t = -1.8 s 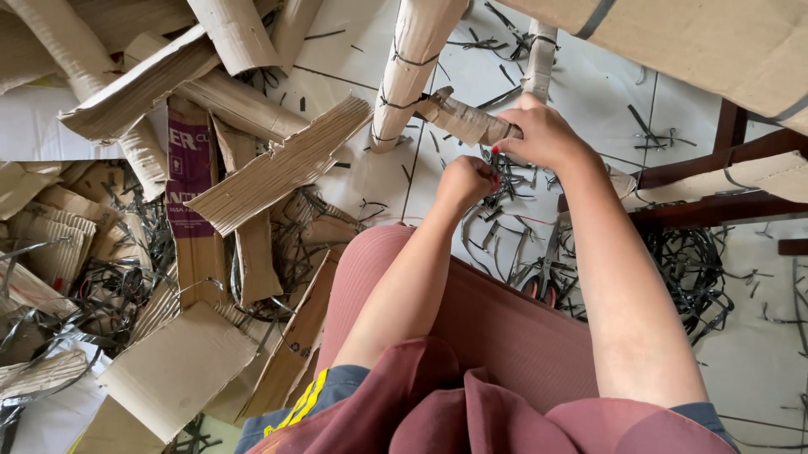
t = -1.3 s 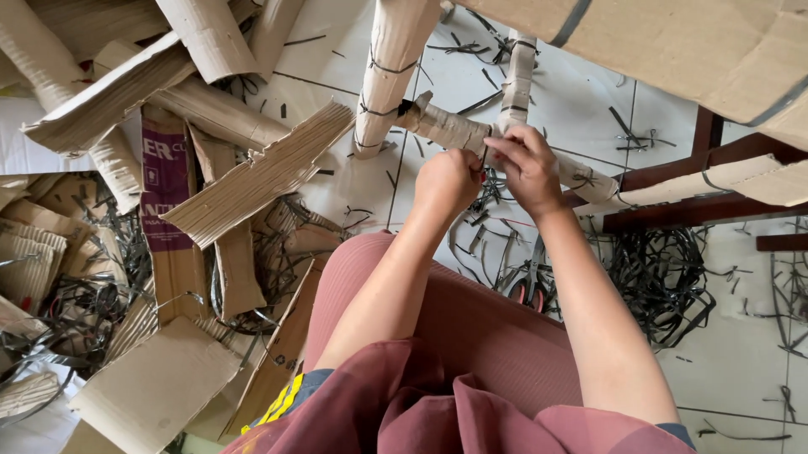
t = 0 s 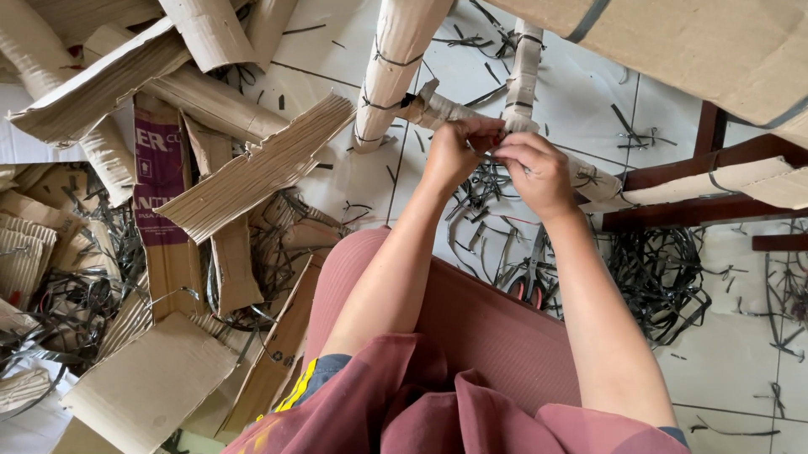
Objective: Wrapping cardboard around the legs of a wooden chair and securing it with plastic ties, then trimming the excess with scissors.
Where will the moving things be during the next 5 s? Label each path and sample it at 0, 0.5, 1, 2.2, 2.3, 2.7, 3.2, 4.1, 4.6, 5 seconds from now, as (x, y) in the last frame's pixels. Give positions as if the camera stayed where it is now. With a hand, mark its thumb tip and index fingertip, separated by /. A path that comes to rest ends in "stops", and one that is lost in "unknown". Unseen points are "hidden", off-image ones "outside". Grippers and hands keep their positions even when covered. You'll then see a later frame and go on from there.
black plastic tie strip: (487, 149) (494, 138) (489, 144) (493, 148) (490, 146) (490, 147) (489, 128) (493, 122) (503, 111) (501, 112)
left hand: (495, 141)/(504, 124) (490, 146)/(486, 89) (486, 152)/(474, 86) (480, 188)/(486, 186) (481, 191)/(483, 190) (464, 205)/(482, 204) (481, 140)/(496, 133) (486, 127)/(493, 126) (491, 122)/(492, 123) (493, 120)/(492, 117)
right hand: (499, 150)/(495, 154) (498, 130)/(500, 134) (504, 147)/(494, 146) (505, 118)/(503, 119) (501, 112)/(500, 114) (499, 108)/(491, 111) (492, 110)/(489, 110) (495, 110)/(497, 116) (511, 110)/(521, 102) (502, 124)/(500, 111)

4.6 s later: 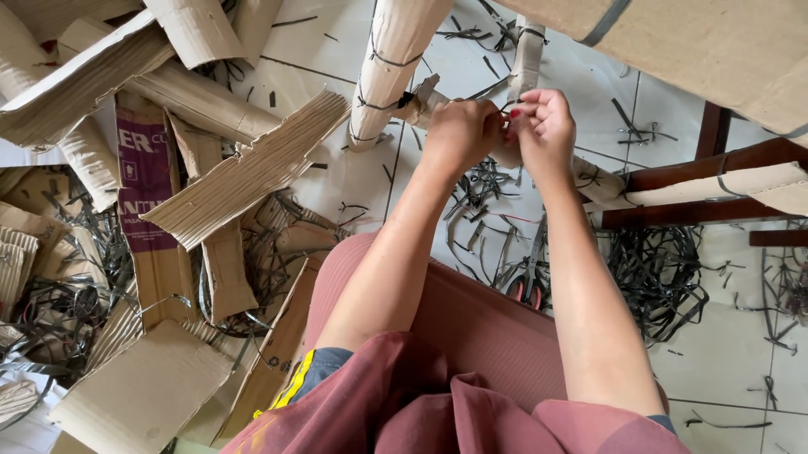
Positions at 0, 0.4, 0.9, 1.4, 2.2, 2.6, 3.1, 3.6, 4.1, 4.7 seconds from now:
black plastic tie strip: (506, 108) (504, 109) (497, 109) (494, 119) (491, 122) (494, 123) (487, 133) (488, 149) (477, 140) (485, 142)
scissors with red and black handles: (532, 270) (532, 270) (532, 270) (532, 270) (532, 270) (532, 270) (532, 270) (532, 270) (550, 279) (548, 270)
left hand: (493, 120)/(495, 120) (495, 118)/(495, 114) (492, 110)/(487, 110) (489, 107)/(485, 108) (481, 127)/(485, 119) (491, 130)/(493, 125) (483, 154)/(476, 154) (492, 149)/(489, 150) (497, 161)/(496, 156) (501, 166)/(504, 157)
right hand: (515, 107)/(526, 99) (506, 121)/(503, 108) (501, 113)/(495, 107) (505, 120)/(495, 122) (504, 132)/(493, 125) (499, 120)/(497, 119) (498, 106)/(502, 107) (502, 181)/(495, 181) (547, 253)/(538, 260) (540, 292)/(551, 295)

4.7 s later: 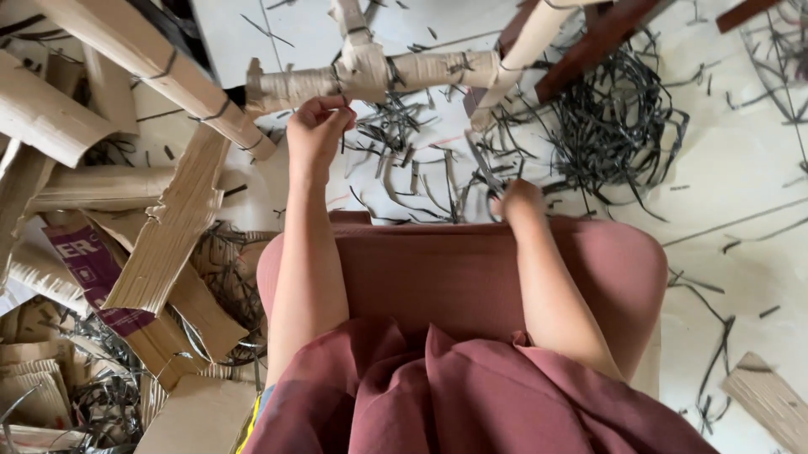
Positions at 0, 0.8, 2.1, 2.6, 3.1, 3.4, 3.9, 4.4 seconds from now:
black plastic tie strip: (343, 96) (336, 87) (335, 76) stops
scissors with red and black handles: (490, 179) (354, 145) (453, 181) (456, 180) (453, 182) (454, 181) (442, 194) (442, 194)
black plastic tie strip: hidden hidden hidden hidden hidden (390, 147) (379, 150) (295, 121)
left hand: (349, 114)/(349, 103) (318, 113)/(323, 102) (372, 163)/(377, 148) (365, 168)/(364, 156) (385, 164)/(386, 131) (393, 162)/(383, 143) (361, 163)/(371, 160) (281, 121)/(279, 108)
right hand: (495, 203)/(510, 200) (366, 155)/(395, 184) (448, 205)/(475, 219) (451, 209)/(477, 223) (451, 212)/(470, 216) (452, 209)/(470, 216) (414, 148)/(415, 118) (319, 139)/(301, 124)

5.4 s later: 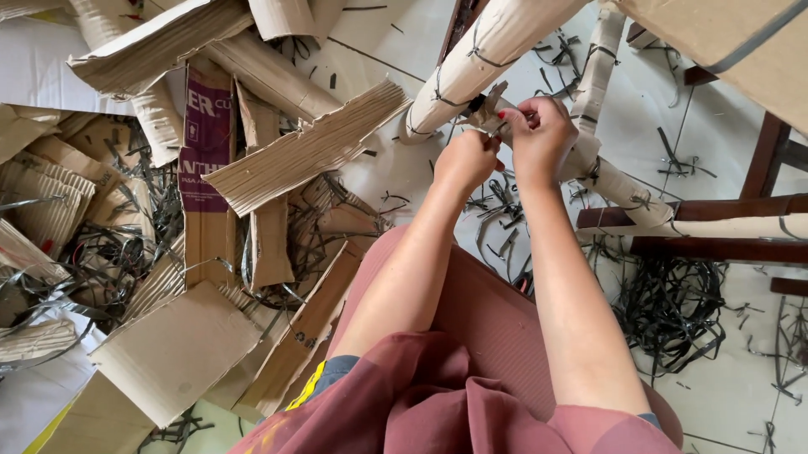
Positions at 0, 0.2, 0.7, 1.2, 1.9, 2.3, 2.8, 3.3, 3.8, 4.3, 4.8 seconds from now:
black plastic tie strip: (496, 131) (497, 136) (486, 139) (491, 140) (494, 136) (509, 132) (510, 118) (512, 115) (508, 124) stops
left hand: (495, 147)/(495, 161) (493, 150)/(493, 166) (480, 160)/(465, 156) (492, 154)/(497, 161) (486, 151)/(493, 157) (493, 153)/(486, 144) (496, 125)/(511, 120) (506, 124)/(511, 104) (502, 138)/(502, 90) (497, 140)/(502, 109) (508, 138)/(507, 126)
right hand: (499, 108)/(522, 109) (509, 103)/(514, 109) (493, 111)/(504, 113) (493, 112)/(495, 123) (493, 126)/(500, 119) (509, 119)/(507, 117) (518, 120)/(512, 116) (521, 121)/(518, 134) (517, 120)/(512, 122) (514, 134)/(513, 135) (515, 126)/(507, 129)

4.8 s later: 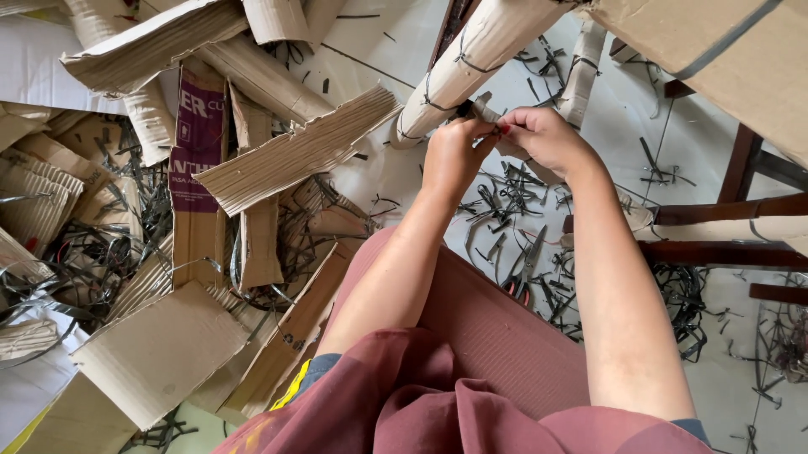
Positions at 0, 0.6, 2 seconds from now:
right hand: (500, 128)/(493, 131) (507, 118)/(511, 103) (514, 118)/(499, 111)

